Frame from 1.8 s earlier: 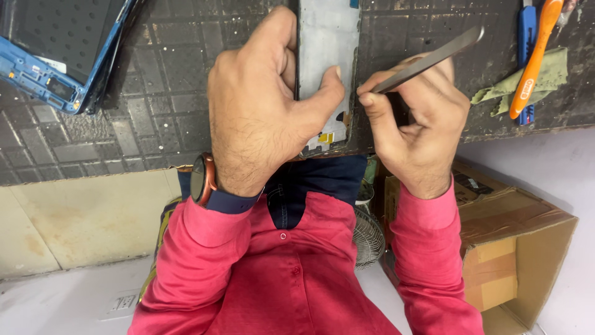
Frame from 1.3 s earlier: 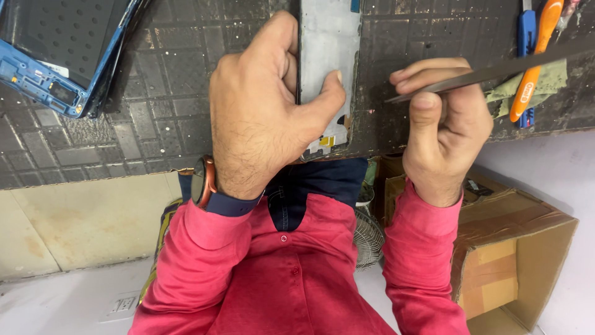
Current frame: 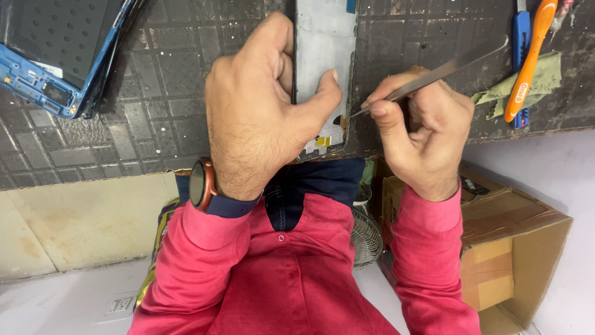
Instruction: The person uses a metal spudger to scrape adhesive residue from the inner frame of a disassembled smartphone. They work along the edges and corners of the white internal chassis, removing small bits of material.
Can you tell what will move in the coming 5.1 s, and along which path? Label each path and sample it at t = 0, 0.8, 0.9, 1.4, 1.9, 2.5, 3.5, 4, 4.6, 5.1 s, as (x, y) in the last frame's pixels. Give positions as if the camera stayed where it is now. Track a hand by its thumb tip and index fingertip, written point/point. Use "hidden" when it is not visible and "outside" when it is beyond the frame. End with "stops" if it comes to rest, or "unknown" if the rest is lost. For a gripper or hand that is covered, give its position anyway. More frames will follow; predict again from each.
metal tweezers-like scraping tool: (430, 77) (440, 74) (440, 74) (434, 74) (440, 71) (428, 77) (438, 77) (434, 72) (438, 146) (472, 127)
phone frame with white inner chassis: (324, 67) (323, 69) (324, 68) (323, 67) (322, 67) (327, 67) (323, 66) (320, 67) (333, 125) (334, 97)
left hand: (332, 71)/(291, 70) (330, 73)/(290, 71) (330, 74)/(290, 72) (332, 73)/(291, 71) (331, 72)/(289, 70) (334, 71)/(293, 70) (333, 68)/(293, 67) (328, 75)/(294, 75) (337, 124)/(303, 124) (339, 101)/(298, 97)
right hand: (371, 101)/(383, 99) (376, 91)/(387, 95) (376, 90)/(387, 94) (373, 90)/(383, 94) (377, 83)/(387, 88) (367, 95)/(378, 98) (370, 88)/(380, 95) (374, 97)/(380, 95) (412, 140)/(400, 135) (435, 119)/(418, 111)

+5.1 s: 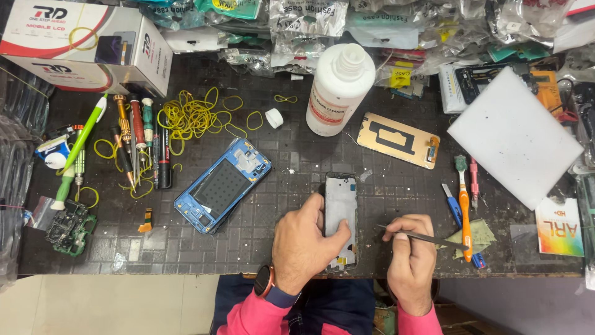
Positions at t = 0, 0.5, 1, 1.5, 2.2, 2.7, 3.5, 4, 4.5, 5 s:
metal tweezers-like scraping tool: (422, 237) (414, 223) (415, 189) (434, 206) (415, 205) (411, 206) (416, 212) (413, 199) (415, 204) (406, 206)
phone frame with white inner chassis: (341, 220) (346, 211) (348, 201) (353, 200) (359, 194) (356, 189) (355, 188) stops
left hand: (344, 221)/(322, 219) (350, 214)/(327, 211) (352, 203)/(329, 201) (358, 200)/(335, 200) (363, 194)/(342, 195) (361, 192)/(340, 192) stops
right hand: (401, 232)/(390, 228) (410, 225)/(406, 213) (404, 209)/(404, 204) (403, 207)/(414, 194) (395, 204)/(395, 201) (388, 202)/(391, 202) (383, 208)/(387, 207) (383, 205)/(386, 205) (383, 205)/(386, 205) (379, 212)/(381, 211)

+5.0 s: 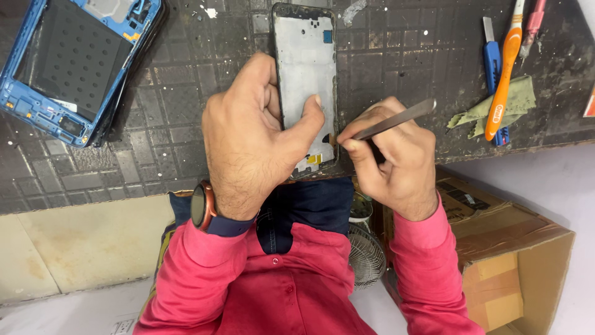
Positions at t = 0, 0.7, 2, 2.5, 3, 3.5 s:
metal tweezers-like scraping tool: (389, 123) (414, 78) (405, 97) (401, 102) (407, 100) (399, 107)
right hand: (345, 134)/(349, 133) (378, 98)/(375, 92) (367, 113)/(376, 114) (364, 117)/(369, 118) (368, 115)/(375, 115) (359, 125)/(365, 127)

